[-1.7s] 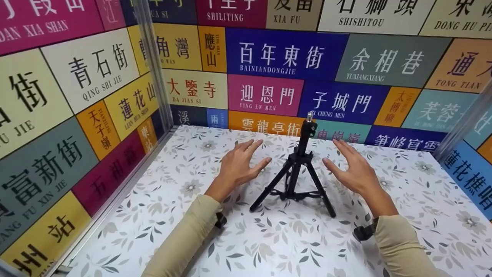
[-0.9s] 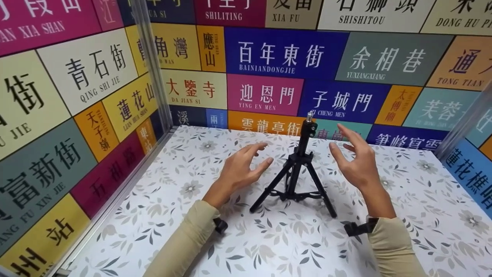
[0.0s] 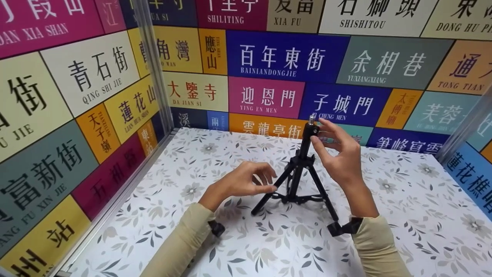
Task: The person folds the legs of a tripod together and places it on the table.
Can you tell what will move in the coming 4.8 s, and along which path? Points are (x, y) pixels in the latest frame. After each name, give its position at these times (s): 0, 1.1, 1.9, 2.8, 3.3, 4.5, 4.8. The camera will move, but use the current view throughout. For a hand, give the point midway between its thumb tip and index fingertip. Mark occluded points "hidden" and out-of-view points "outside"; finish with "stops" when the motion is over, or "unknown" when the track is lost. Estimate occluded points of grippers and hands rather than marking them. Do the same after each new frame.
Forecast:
left hand: (279, 181) (276, 192) (277, 192) (278, 190) stops

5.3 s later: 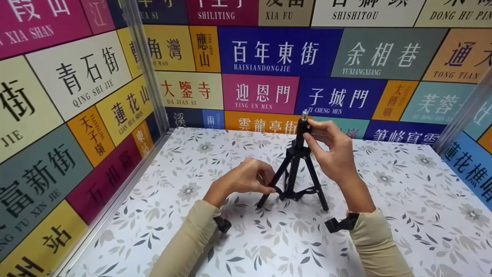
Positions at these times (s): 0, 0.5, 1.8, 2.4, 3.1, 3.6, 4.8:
left hand: (277, 185) (278, 183) (280, 181) (281, 180) (282, 179) stops

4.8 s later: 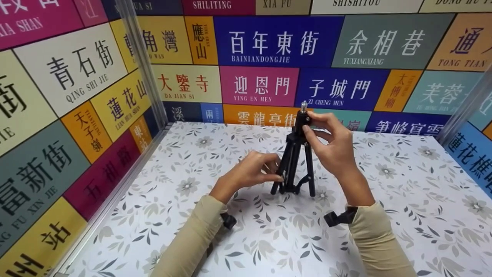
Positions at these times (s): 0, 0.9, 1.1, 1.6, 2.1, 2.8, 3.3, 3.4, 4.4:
right hand: (312, 120) (312, 120) (312, 120) (312, 120) (312, 120) (313, 121) (321, 128) (322, 133) (313, 172)

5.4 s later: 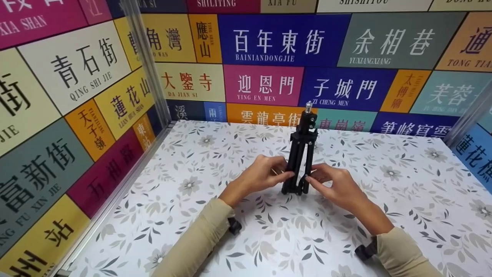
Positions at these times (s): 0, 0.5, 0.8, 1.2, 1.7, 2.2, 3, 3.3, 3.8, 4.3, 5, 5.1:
left hand: (295, 170) (295, 170) (294, 170) (295, 170) (295, 170) (294, 167) (294, 163) (290, 160) (294, 173) (299, 177) stops
right hand: (312, 172) (310, 171) (310, 172) (310, 172) (309, 172) (307, 177) (303, 180) (309, 177) (317, 162) (314, 164) stops

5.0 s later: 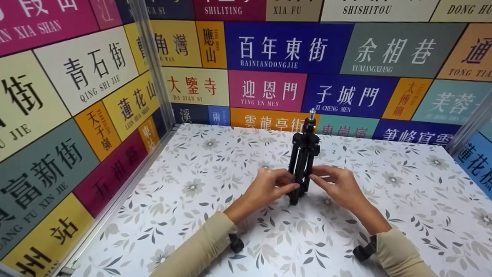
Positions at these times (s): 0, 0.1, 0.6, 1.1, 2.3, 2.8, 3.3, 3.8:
black tripod: (303, 160) (303, 160) (302, 160) (302, 160) (300, 159) (289, 160) (285, 170) (286, 178)
left hand: (301, 181) (301, 181) (301, 181) (301, 181) (308, 124) (274, 127) (254, 150) (251, 167)
right hand: (316, 169) (315, 170) (314, 170) (313, 171) (306, 188) (314, 181) (324, 177) (327, 176)

